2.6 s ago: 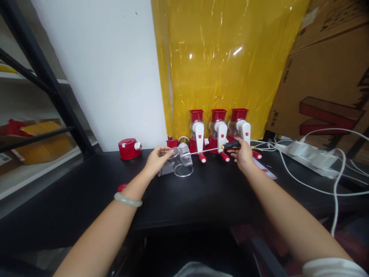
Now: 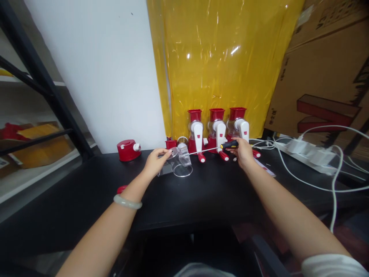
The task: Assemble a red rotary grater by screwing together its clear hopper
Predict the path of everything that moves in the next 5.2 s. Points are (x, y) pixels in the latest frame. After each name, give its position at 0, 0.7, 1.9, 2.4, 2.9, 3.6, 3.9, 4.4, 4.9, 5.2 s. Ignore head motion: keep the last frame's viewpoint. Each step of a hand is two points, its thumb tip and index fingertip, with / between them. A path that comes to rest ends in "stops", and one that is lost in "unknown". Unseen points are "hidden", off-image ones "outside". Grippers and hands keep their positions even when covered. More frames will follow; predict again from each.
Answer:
right hand: (235, 140)/(232, 138) (234, 139)/(235, 142) (234, 135)/(237, 141) (241, 137)/(237, 137) (235, 134)/(236, 138) (244, 135)/(236, 137) (238, 135)/(237, 136) (236, 135)/(236, 141) (242, 139)/(239, 138) (237, 136)/(240, 138)

